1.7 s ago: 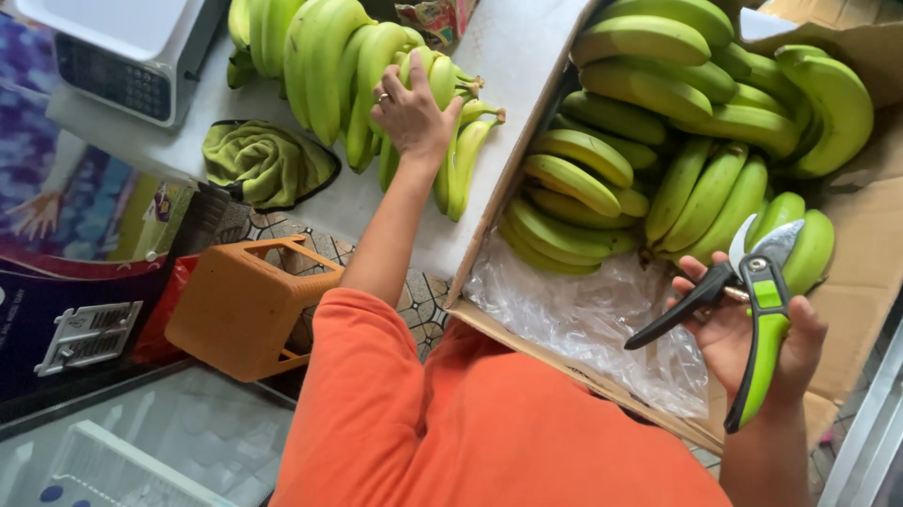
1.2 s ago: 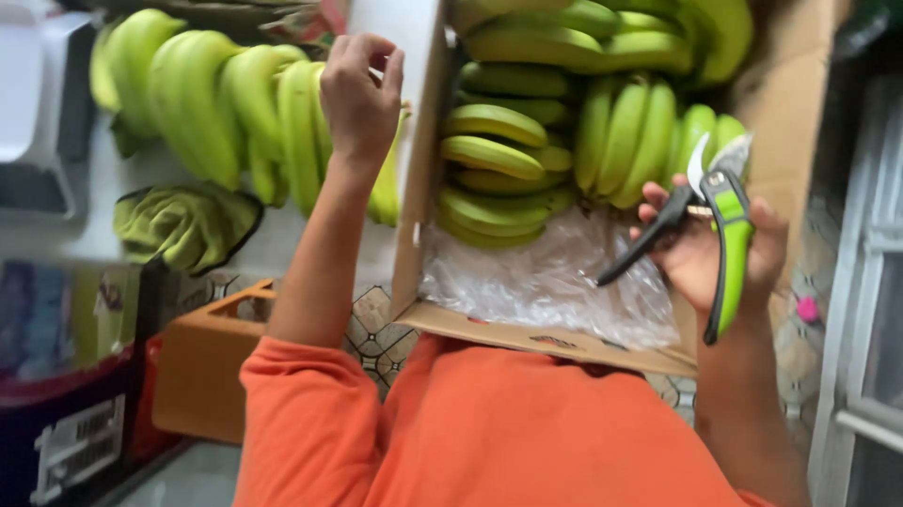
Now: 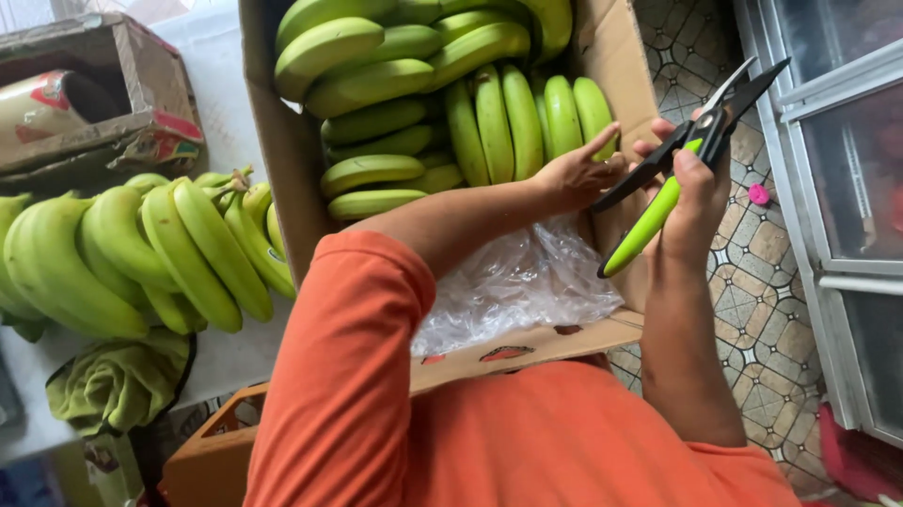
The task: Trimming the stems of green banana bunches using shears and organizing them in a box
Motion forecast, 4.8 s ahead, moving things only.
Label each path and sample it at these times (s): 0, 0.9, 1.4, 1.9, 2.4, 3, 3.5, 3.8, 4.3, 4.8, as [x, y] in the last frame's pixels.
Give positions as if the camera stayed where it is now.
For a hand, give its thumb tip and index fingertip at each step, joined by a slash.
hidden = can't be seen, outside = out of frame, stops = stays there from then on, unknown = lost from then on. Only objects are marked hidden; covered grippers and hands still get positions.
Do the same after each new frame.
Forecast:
green and black pruning shears: [689, 152] [856, 162] [731, 183] [635, 169] [599, 222] [581, 195] [525, 276] [470, 289] stops
green banana bunch with brown crown: [576, 120] [587, 78] [526, 132] [516, 198] [538, 213] [534, 187] [417, 102] [480, 149] [520, 183] [528, 175]
left hand: [591, 198]/[626, 186] [592, 128]/[619, 55] [473, 102]/[483, 24] [472, 137]/[504, 101] [496, 148]/[529, 111] [539, 147]/[513, 117] [376, 57]/[409, 55] [457, 101]/[467, 74] [522, 120]/[494, 85] [486, 196]/[465, 214]
right hand: [683, 155]/[697, 117] [863, 201]/[797, 137] [770, 211]/[685, 136] [700, 133]/[593, 140] [585, 173]/[539, 174] [576, 175]/[548, 170] [514, 260]/[522, 261] [517, 220]/[509, 204] [529, 155]/[517, 119] [553, 161]/[548, 117]

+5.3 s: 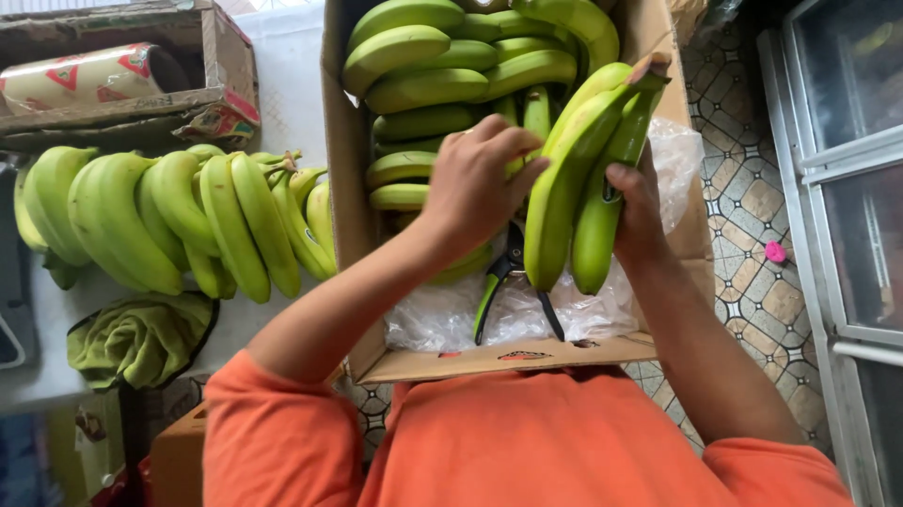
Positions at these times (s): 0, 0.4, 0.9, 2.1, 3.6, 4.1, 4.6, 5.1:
green and black pruning shears: [508, 275] [508, 275] [508, 275] [508, 282] [657, 167] [562, 163] [549, 154] [533, 162]
green banana bunch with brown crown: [590, 172] [598, 174] [584, 184] [466, 160] [504, 168] [475, 165] [432, 159] [432, 159]
left hand: [549, 164]/[536, 146] [574, 156]/[560, 155] [472, 101]/[466, 106] [501, 121]/[476, 86] [526, 135]/[481, 112] [503, 135]/[460, 113] [526, 128]/[528, 155] [552, 155]/[525, 167]
right hand: [609, 168]/[612, 126] [602, 179]/[626, 117] [605, 190]/[603, 126] [500, 256]/[503, 238] [687, 200]/[667, 175] [581, 149]/[558, 181] [579, 151]/[535, 174] [505, 218]/[538, 144]

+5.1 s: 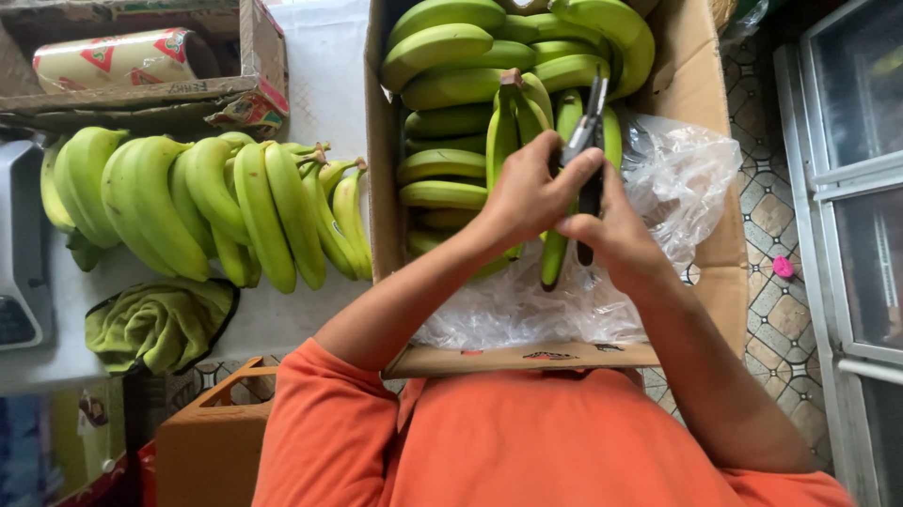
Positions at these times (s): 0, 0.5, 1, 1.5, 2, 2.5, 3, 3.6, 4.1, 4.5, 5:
green and black pruning shears: [581, 162] [609, 169] [588, 183] [603, 214] [644, 251] [638, 277] [630, 280] [636, 272] [652, 288] stops
green banana bunch with brown crown: [516, 130] [516, 130] [521, 163] [535, 177] [589, 137] [586, 97] [575, 94] [574, 113] [599, 119] [618, 120] [631, 123]
left hand: [596, 156]/[564, 168] [528, 103]/[518, 110] [510, 145]/[500, 90] [542, 177]/[524, 109] [564, 170]/[558, 100] [547, 167]/[544, 79] [539, 164]/[538, 78] [544, 179]/[548, 95] [552, 187]/[566, 113] [560, 189]/[574, 123] [564, 184]/[581, 123]
right hand: [543, 217]/[577, 145] [603, 228]/[579, 182] [586, 232]/[559, 200] [619, 264]/[574, 226] [654, 306]/[609, 258] [659, 351]/[604, 292] [653, 344]/[597, 300] [656, 324]/[598, 272] [669, 314]/[605, 276] [667, 307]/[600, 277] [675, 312]/[610, 273]

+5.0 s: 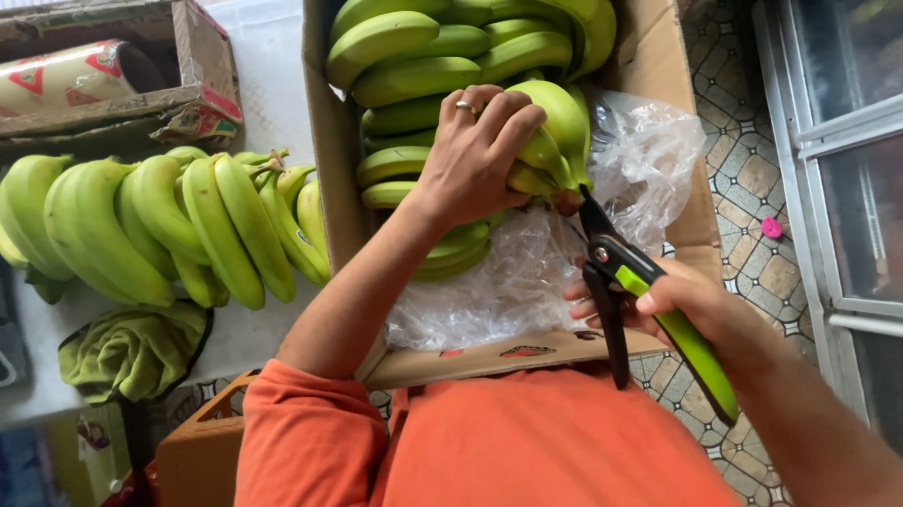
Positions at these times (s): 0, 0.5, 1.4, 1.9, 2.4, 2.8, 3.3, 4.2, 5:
green and black pruning shears: [625, 282] [626, 276] [583, 231] [561, 194] [550, 178] [551, 175] [571, 182] [548, 195] [557, 194]
green banana bunch with brown crown: [547, 138] [551, 137] [500, 193] [497, 182] [498, 187] [502, 191] [498, 198] [469, 158] [478, 154]
left hand: [528, 177]/[537, 114] [544, 171]/[544, 114] [529, 154]/[501, 126] [518, 136]/[510, 138] [530, 140]/[521, 138] [538, 139]/[525, 135] [525, 140]/[498, 104] [497, 153]/[445, 86] [497, 172]/[459, 94]
right hand: [644, 308]/[581, 267] [623, 288]/[589, 275] [585, 236]/[548, 219] [539, 194]/[530, 185] [520, 177]/[529, 182] [532, 177]/[537, 190] [563, 193]/[546, 154] [531, 221]/[520, 175] [551, 207]/[525, 160]

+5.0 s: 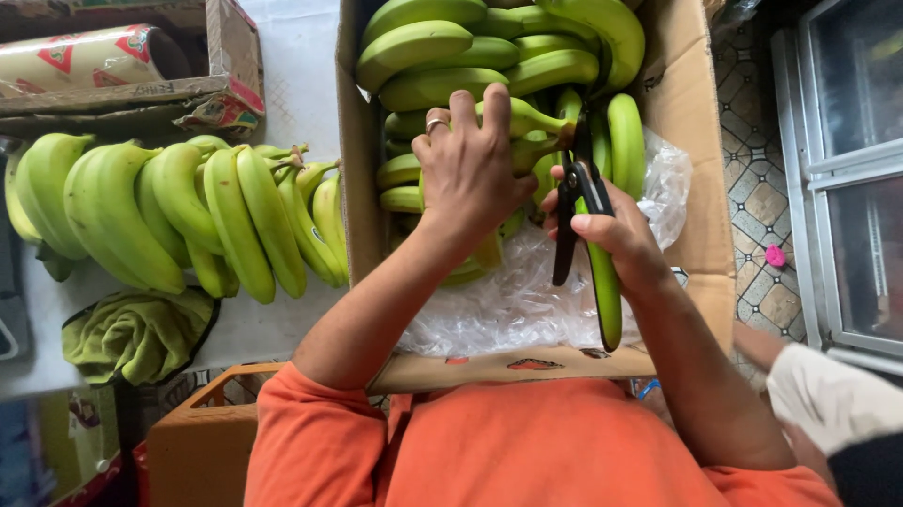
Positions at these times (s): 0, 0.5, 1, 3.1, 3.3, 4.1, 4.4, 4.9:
green and black pruning shears: [586, 208] [585, 212] [579, 204] [613, 208] [663, 220] [709, 248] [732, 244] [716, 247]
green banana bunch with brown crown: [505, 162] [503, 166] [491, 202] [196, 200] stops
small green banana bunch: [622, 145] [622, 145] [622, 145] [622, 145] [622, 145] [630, 156] [634, 144] [593, 128]
left hand: [524, 181]/[495, 102] [532, 186]/[497, 100] [514, 183]/[525, 104] unknown
right hand: [581, 222]/[555, 172] [578, 227]/[558, 190] [580, 224]/[550, 178] [613, 215]/[597, 166] [658, 224]/[642, 180] [711, 248]/[698, 212] [733, 247]/[722, 206] [729, 259]/[702, 200]

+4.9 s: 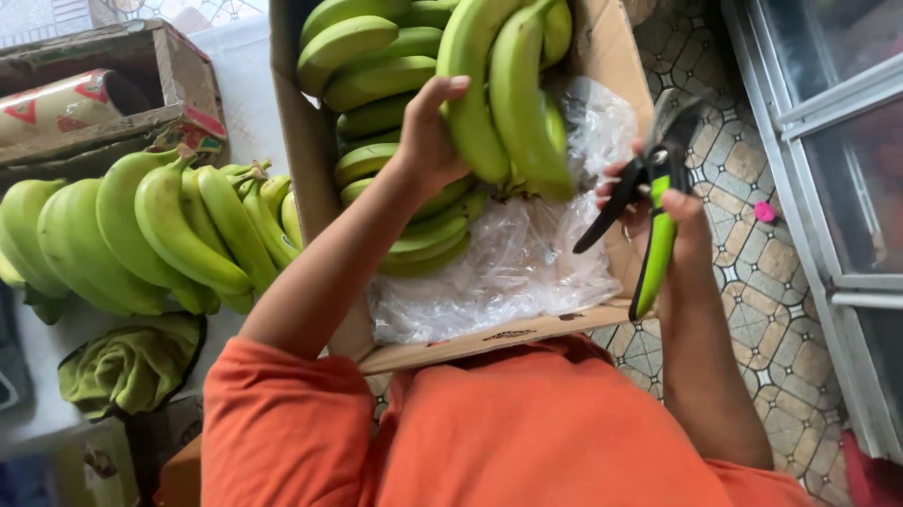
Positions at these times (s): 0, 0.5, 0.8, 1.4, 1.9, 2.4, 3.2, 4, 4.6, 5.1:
green and black pruning shears: [652, 190] [565, 184] [553, 176] [553, 168] [554, 171] [552, 168] [548, 170] [539, 174] stops
small green banana bunch: [505, 92] [438, 150] [431, 148] [435, 156] [441, 161] [428, 156] [247, 164] outside [90, 239] [86, 245]
left hand: [467, 85]/[502, 83] [379, 104]/[445, 105] [376, 107]/[438, 107] [401, 128]/[455, 133] [416, 138]/[462, 145] [389, 123]/[444, 122] [227, 138]/[290, 93] [25, 228]/[2, 215] [151, 198]/[78, 179] [149, 208]/[68, 190]
right hand: [661, 197]/[634, 149] [560, 214]/[540, 140] [544, 200]/[526, 142] [544, 178]/[524, 137] [545, 186]/[523, 152] [546, 176]/[522, 157] [553, 179]/[522, 141] [541, 188]/[516, 143] stops

